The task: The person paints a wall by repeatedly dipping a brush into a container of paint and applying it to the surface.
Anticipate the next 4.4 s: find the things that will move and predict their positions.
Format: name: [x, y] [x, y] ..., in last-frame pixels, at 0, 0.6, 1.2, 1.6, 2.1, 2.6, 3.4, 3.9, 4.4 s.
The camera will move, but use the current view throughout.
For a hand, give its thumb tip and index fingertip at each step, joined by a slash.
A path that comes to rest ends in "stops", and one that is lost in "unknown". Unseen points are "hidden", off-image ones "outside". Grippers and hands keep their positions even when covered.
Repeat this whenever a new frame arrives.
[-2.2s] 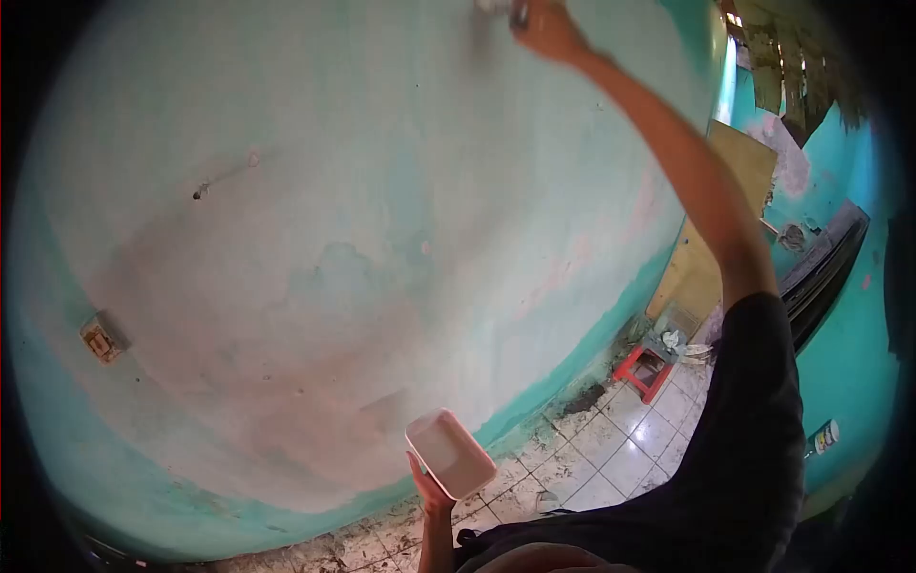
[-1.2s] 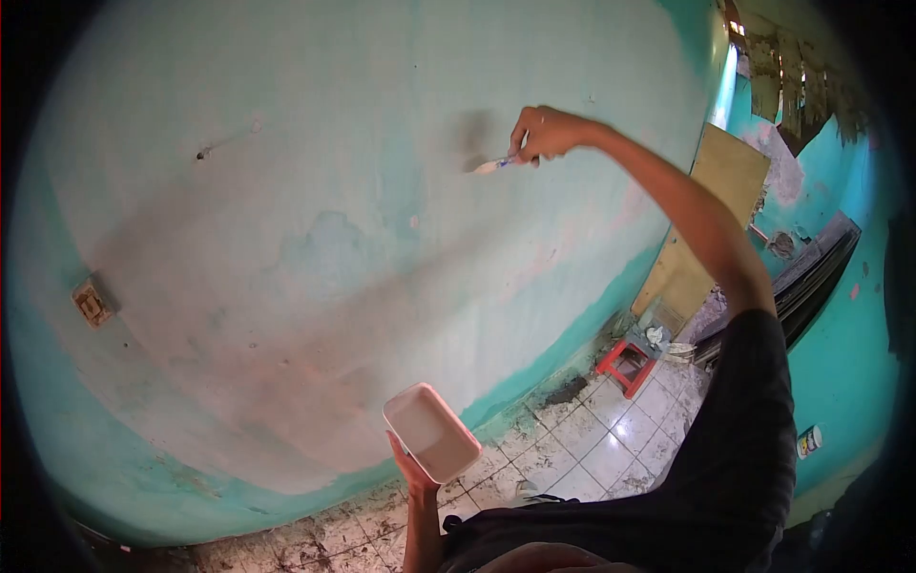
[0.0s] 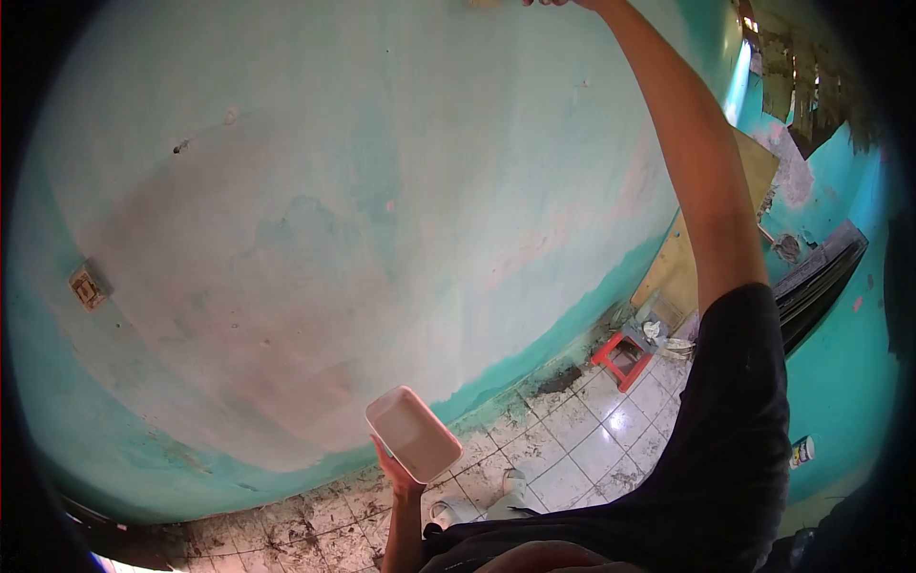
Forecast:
pink rectangular paint container: [414, 434] [420, 439] [432, 419] [436, 402] [431, 407] [423, 406] [416, 418] [412, 425] [423, 414]
paintbrush with blue handle: [501, 3] [504, 74] [482, 101] outside [487, 140] hidden hidden [478, 165] outside
left hand: [369, 438]/[396, 418] [375, 441]/[409, 422] [386, 419]/[419, 403] [387, 397]/[425, 384] [388, 401]/[421, 389] [381, 401]/[412, 388] unknown
right hand: outside [525, 84]/[517, 59] [502, 107]/[493, 92] outside [509, 126]/[506, 120] outside unknown

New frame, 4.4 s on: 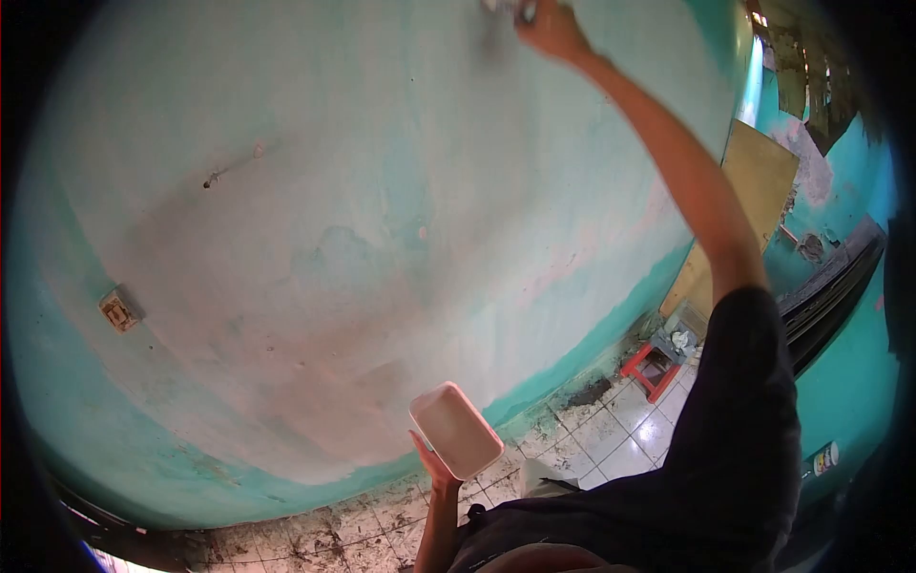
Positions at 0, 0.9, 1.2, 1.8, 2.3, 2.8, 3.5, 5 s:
pink rectangular paint container: [457, 431] [493, 424] [497, 433] [475, 438] [450, 445] [441, 434] [448, 435] [571, 381]
paintbrush with blue handle: [512, 7] [522, 7] [524, 203] [506, 1] [503, 259] [492, 336] [497, 379] [593, 387]
left hand: [411, 432]/[437, 413] [446, 420]/[486, 407] [449, 425]/[493, 415] [426, 433]/[469, 421] [406, 440]/[443, 427] [397, 434]/[423, 417] [409, 437]/[429, 420] [533, 378]/[554, 361]
right hand: [519, 17]/[521, 16] [520, 10]/[527, 3] [539, 190]/[531, 183] [513, 14]/[517, 9] [516, 263]/[513, 260] [500, 343]/[498, 327] [496, 374]/[500, 374] [607, 383]/[606, 381]

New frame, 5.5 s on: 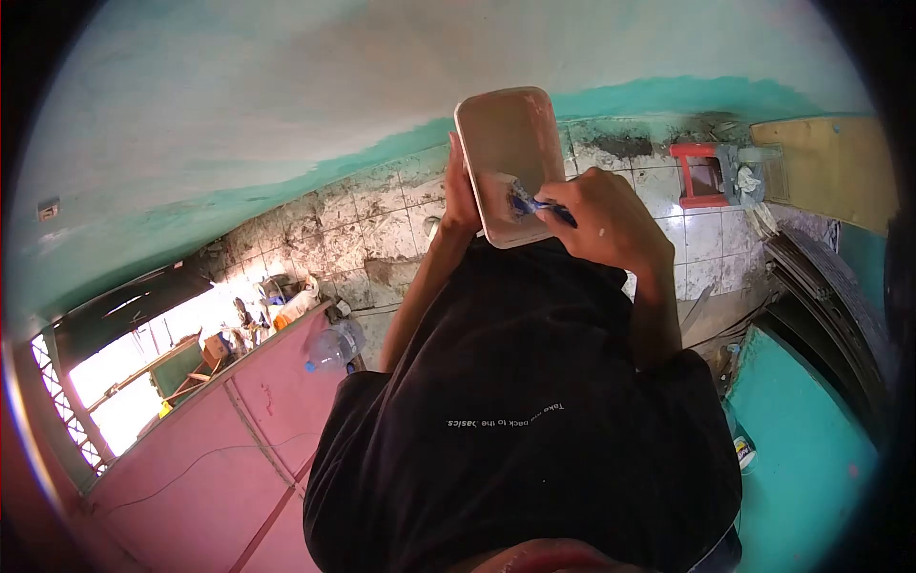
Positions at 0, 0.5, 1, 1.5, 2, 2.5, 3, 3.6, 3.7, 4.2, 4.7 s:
pink rectangular paint container: [511, 165] [449, 177] [329, 212] [315, 246] [355, 241] [353, 248] [364, 237] [362, 250] [362, 252] [359, 240] [358, 236]
paintbrush with blue handle: [524, 201] [506, 201] [461, 108] [452, 122] [417, 61] [433, 63] [444, 87] [445, 82] [422, 51] [431, 60] [445, 84]
left hand: [446, 134]/[497, 121] [401, 168]/[436, 145] [298, 223]/[315, 194] [294, 253]/[311, 229] [331, 238]/[353, 221] [329, 247]/[346, 231] [337, 238]/[356, 220] unknown
right hand: [550, 212]/[552, 200] [524, 219]/[527, 221] [462, 127]/[466, 136] [448, 136]/[459, 138] [419, 85]/[426, 64] [434, 82]/[438, 70] [449, 94]/[452, 81] [446, 96]/[452, 85] [424, 70]/[426, 54] [435, 74]/[440, 64] [448, 84]/[451, 72]

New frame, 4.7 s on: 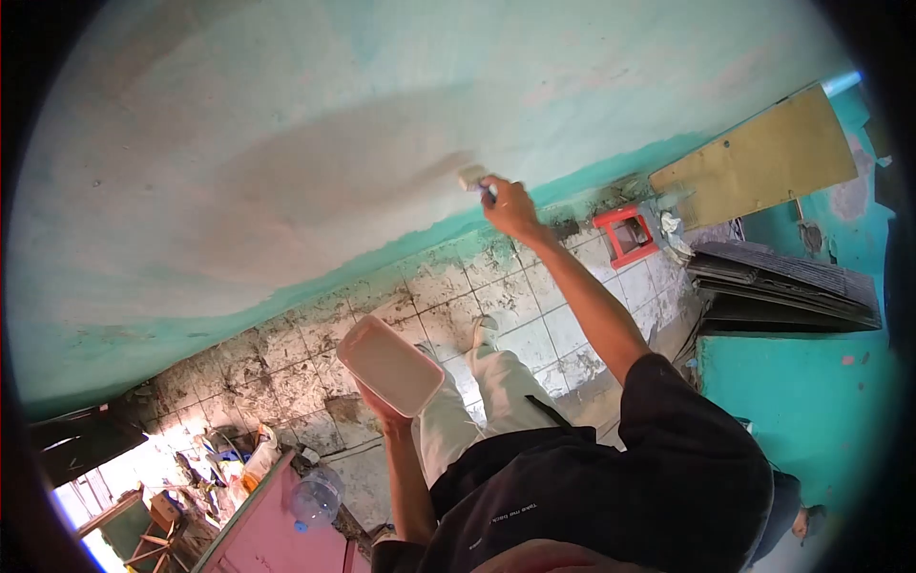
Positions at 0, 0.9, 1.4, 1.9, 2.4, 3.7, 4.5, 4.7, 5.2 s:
pink rectangular paint container: [391, 365] [400, 365] [411, 377] [416, 372] [411, 365] [509, 351] [481, 426] [476, 439] [427, 442]
paintbrush with blue handle: [481, 185] [506, 157] [471, 188] [461, 203] [478, 155] [567, 399] [511, 475] [513, 487] [506, 441]
left hand: [356, 371]/[371, 348] [366, 366]/[387, 342] [382, 386]/[392, 367] [387, 386]/[394, 368] [385, 376]/[395, 357] [435, 364]/[471, 321] [420, 427]/[456, 394] [412, 439]/[452, 406] [384, 456]/[399, 427]
right hand: [485, 185]/[486, 173] [494, 183]/[494, 200] [473, 196]/[475, 215] [467, 200]/[470, 217] [481, 169]/[477, 182] [595, 394]/[595, 381] [533, 472]/[533, 459] [540, 490]/[538, 474] [525, 456]/[514, 456]

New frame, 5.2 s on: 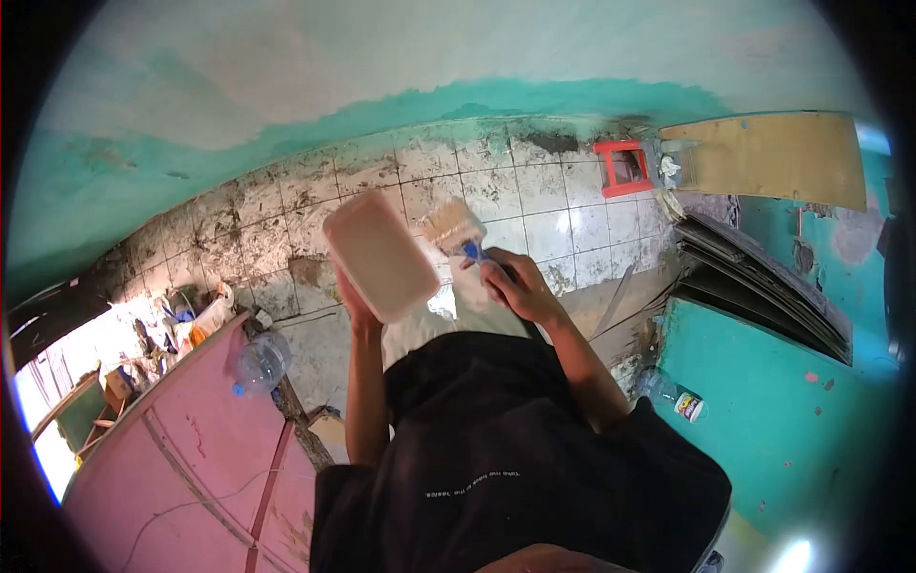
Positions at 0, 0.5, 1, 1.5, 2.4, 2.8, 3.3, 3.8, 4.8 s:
pink rectangular paint container: [381, 255] [361, 313] [389, 276] [388, 288] [386, 281] [377, 265] hidden hidden [373, 249]
paintbrush with blue handle: [465, 242] [453, 118] [457, 76] [452, 115] [451, 96] [451, 78] [475, 48] [479, 45] [450, 99]
left hand: [332, 259]/[355, 234] [344, 317]/[348, 297] [369, 280]/[381, 264] [370, 288]/[387, 277] [368, 284]/[387, 269] [362, 274]/[379, 253] unknown
right hand: [484, 263]/[471, 266] [457, 124]/[452, 136] [458, 82]/[455, 92] [451, 120]/[450, 132] [452, 100]/[451, 113] [450, 90]/[448, 103] [470, 63]/[465, 74] [469, 59]/[464, 73] [451, 102]/[454, 116]

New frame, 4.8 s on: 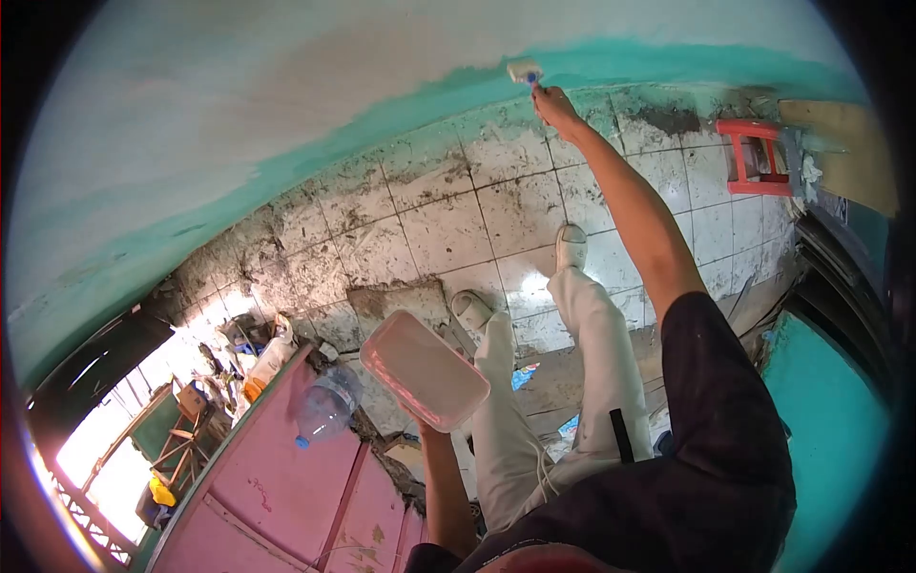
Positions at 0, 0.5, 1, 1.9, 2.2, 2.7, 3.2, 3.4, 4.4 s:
pink rectangular paint container: [425, 370] [427, 384] [452, 380] [457, 396] [439, 394] [465, 383] [469, 398] [474, 401] [782, 500]
paintbrush with blue handle: [530, 77] [542, 25] [547, 28] outside [547, 76] [587, 23] [538, 37] outside hidden
left hand: [402, 389]/[432, 349] [401, 396]/[436, 355] [416, 403]/[450, 368] [410, 407]/[452, 365] [379, 414]/[410, 370] [420, 404]/[455, 354] [422, 409]/[452, 363] [427, 415]/[456, 372] outside/[790, 485]
right hand: [532, 82]/[540, 106] [541, 42]/[541, 51] [549, 46]/[553, 69] outside [547, 70]/[554, 78] [593, 54]/[598, 74] [539, 50]/[545, 73] outside/[572, 5] unknown

